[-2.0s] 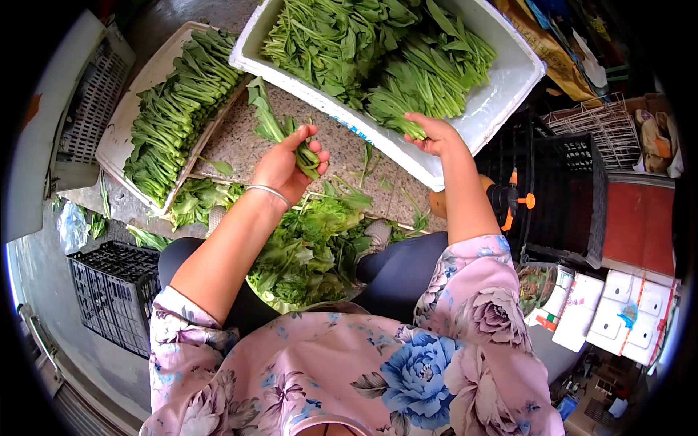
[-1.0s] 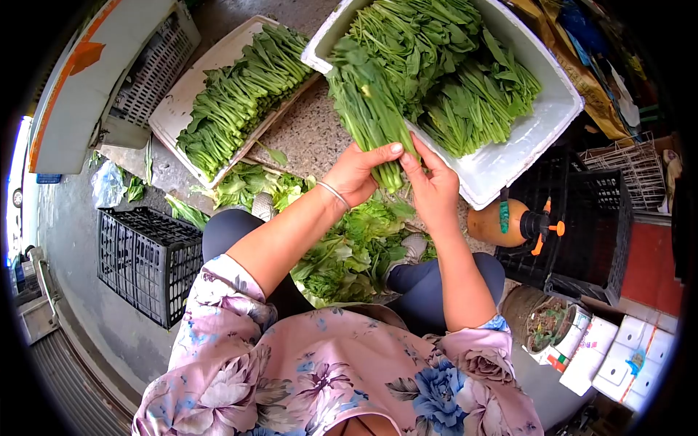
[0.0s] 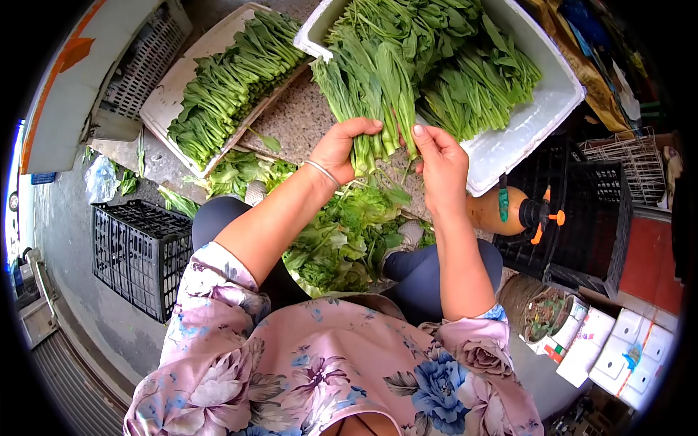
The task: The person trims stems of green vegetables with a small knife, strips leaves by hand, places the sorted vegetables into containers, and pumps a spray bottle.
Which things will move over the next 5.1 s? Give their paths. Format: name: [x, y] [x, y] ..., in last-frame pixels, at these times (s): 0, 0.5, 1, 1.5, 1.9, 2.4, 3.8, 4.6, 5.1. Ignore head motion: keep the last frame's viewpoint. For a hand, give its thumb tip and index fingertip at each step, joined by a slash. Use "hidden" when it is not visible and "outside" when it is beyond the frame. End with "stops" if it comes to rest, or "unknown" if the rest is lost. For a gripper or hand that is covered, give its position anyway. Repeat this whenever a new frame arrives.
bunch of leafy green stalks: [369, 105] [363, 103] [333, 100] [346, 102] [354, 100] [352, 100] [349, 98] [346, 97] [335, 97]
left hand: [379, 125]/[395, 122] [385, 125]/[390, 124] [357, 107]/[361, 109] [368, 115]/[382, 113] [373, 113]/[388, 114] [372, 125]/[381, 114] [373, 118]/[376, 114] [372, 109]/[373, 107] [357, 106]/[365, 104]
right hand: [415, 130]/[413, 131] [399, 132]/[403, 129] [414, 129]/[417, 124] [401, 127]/[399, 122] [380, 138]/[384, 134] [391, 138]/[395, 136] [376, 134]/[382, 133] [368, 145]/[373, 143] [416, 126]/[419, 127]

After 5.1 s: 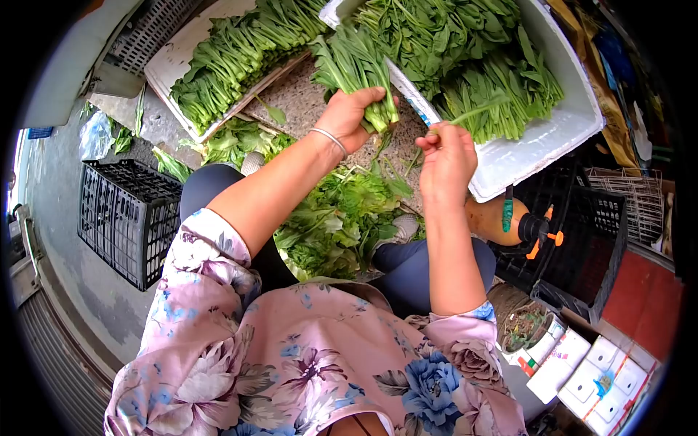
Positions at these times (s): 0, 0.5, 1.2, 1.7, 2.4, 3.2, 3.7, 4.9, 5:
bunch of leafy green stalks: [360, 76] [391, 81] [445, 118] [433, 131] [413, 123] [392, 100] [387, 93] [403, 109] [397, 107]
left hand: [382, 90]/[390, 90] [433, 124]/[428, 110] [397, 136]/[411, 99] [417, 175]/[419, 136] [406, 158]/[431, 147] [398, 137]/[413, 123] [397, 133]/[410, 116] [404, 143]/[415, 136] [401, 141]/[411, 132]
right hand: [442, 123]/[444, 124] [458, 129]/[427, 119] [433, 110]/[421, 100] [435, 136]/[414, 105] [445, 128]/[442, 113] [439, 124]/[444, 123] [403, 134]/[408, 135] [466, 103]/[465, 106] [459, 108]/[463, 108]

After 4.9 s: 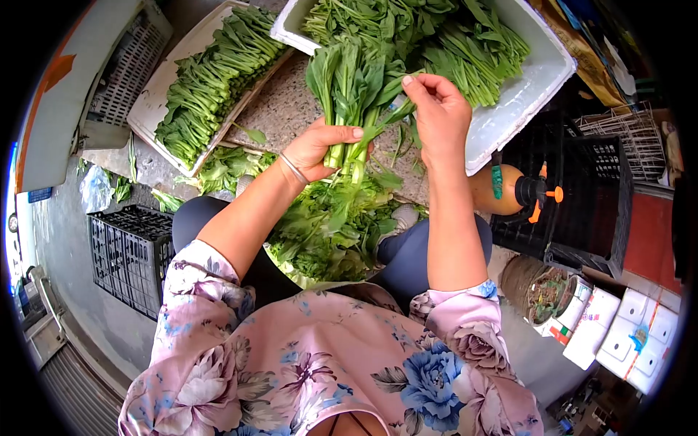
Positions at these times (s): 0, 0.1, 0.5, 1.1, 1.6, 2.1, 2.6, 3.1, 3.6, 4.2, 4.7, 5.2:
bunch of leafy green stalks: [351, 100] [346, 100] [324, 96] [302, 85] [317, 87] [320, 91] [345, 91] [334, 101] [337, 100] [348, 118] [330, 232] [366, 223]
left hand: [358, 133]/[371, 123] [356, 131]/[368, 121] [340, 114]/[353, 106] [322, 85]/[331, 82] [341, 97]/[354, 93] [347, 102]/[355, 95] [376, 113]/[378, 104] [378, 111]/[386, 110] [380, 110]/[391, 118] [393, 129]/[400, 145] [360, 236]/[394, 162] [380, 239]/[398, 221]
right hand: [408, 77]/[411, 80] [402, 83]/[408, 83] [385, 109]/[382, 96] [319, 239]/[316, 225] [371, 109]/[371, 110] [361, 120]/[364, 114] [415, 90]/[400, 85] [410, 95]/[402, 93] [391, 108]/[380, 115] [399, 111]/[394, 120] [358, 209]/[356, 196] [441, 178]/[446, 140]

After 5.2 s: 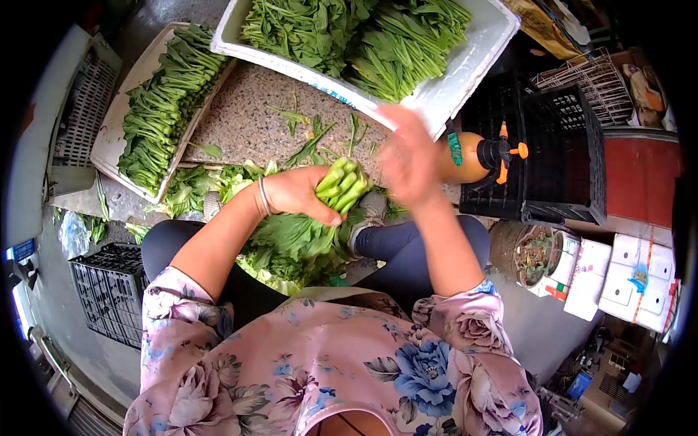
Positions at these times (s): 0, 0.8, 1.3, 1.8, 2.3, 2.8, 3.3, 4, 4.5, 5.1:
bunch of leafy green stalks: [322, 213] [294, 137] [287, 129] [288, 135] [284, 140] [286, 128] [274, 166] [276, 181] [287, 171] [292, 159]
small green-handled knife: [454, 145] [368, 112] [325, 143] [335, 120] [322, 144] [344, 100] [314, 147] [329, 139] [324, 159] [310, 142]
left hand: [338, 226]/[354, 204] [309, 155]/[310, 118] [297, 153]/[301, 125] [295, 157]/[298, 125] [287, 162]/[294, 131] [295, 150]/[302, 119] [276, 198]/[306, 169] [272, 219]/[305, 194] [286, 196]/[301, 181] [288, 184]/[298, 168]
right hand: [379, 148]/[379, 109] [367, 131]/[365, 101] [318, 153]/[315, 105] [330, 131]/[328, 100] [317, 157]/[305, 122] [337, 113]/[344, 81] [322, 168]/[304, 133] [328, 149]/[314, 120] [315, 170]/[298, 143] [307, 154]/[294, 131]

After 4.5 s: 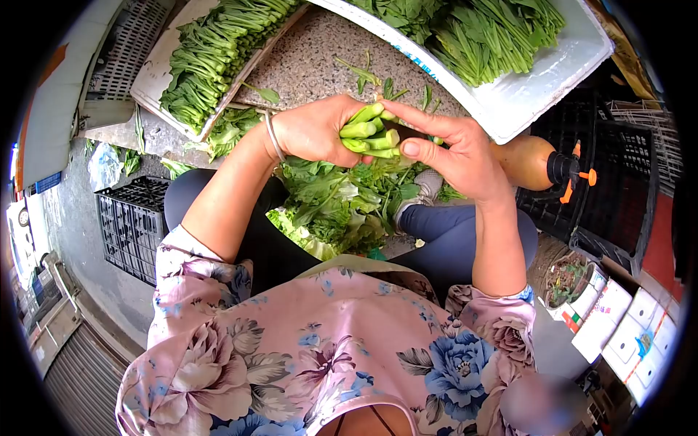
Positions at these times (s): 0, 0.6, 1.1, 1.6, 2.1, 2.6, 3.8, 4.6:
bunch of leafy green stalks: [364, 135] [370, 122] [367, 90] [292, 69] [182, 97] [185, 90] hidden hidden
small green-handled knife: [414, 134] [398, 111] [404, 128] [410, 145] [353, 104] hidden [522, 169] hidden
left hand: [358, 164]/[378, 150] [361, 150]/[375, 134] [371, 115]/[370, 100] [282, 95]/[290, 75] [178, 95]/[203, 67] [188, 111]/[176, 86] [377, 88]/[385, 71] [425, 69]/[422, 72]
right hand: [405, 145]/[388, 108] [397, 123]/[384, 92] [381, 111]/[379, 75] [440, 73]/[443, 51] [392, 70]/[406, 48] [377, 94]/[383, 69] [510, 134]/[504, 143] [487, 61]/[487, 70]

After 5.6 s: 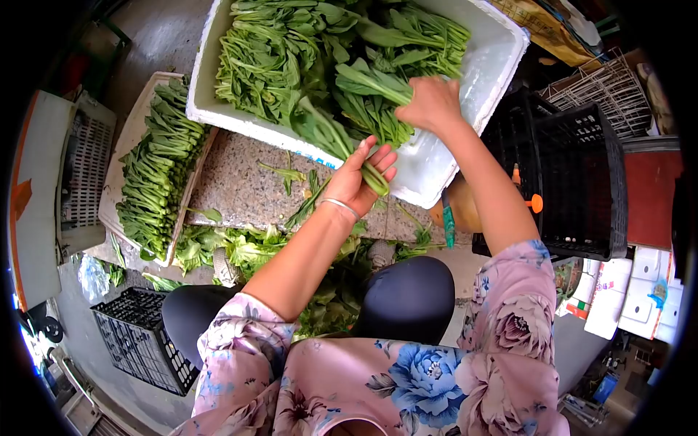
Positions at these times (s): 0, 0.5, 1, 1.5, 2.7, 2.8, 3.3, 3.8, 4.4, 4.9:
bunch of leafy green stalks: [340, 144] [343, 164] [357, 166] [213, 169] [321, 147] [314, 148] [331, 142] [324, 152] [327, 154] [321, 156]
left hand: [362, 141]/[373, 140] [363, 171]/[375, 150] [350, 152]/[376, 140] [215, 153]/[223, 144] [338, 156]/[342, 151] [331, 156]/[335, 146] [352, 142]/[360, 140] [346, 161]/[352, 152] [347, 156]/[352, 154] [339, 159]/[348, 155]
right hand: [410, 108]/[416, 93] [470, 159]/[436, 143] [453, 190]/[419, 178] [402, 224]/[406, 227] [443, 71]/[441, 68] [437, 79]/[436, 77] [416, 102]/[423, 99] [413, 62]/[419, 63] [417, 95]/[416, 83] [440, 85]/[443, 87]

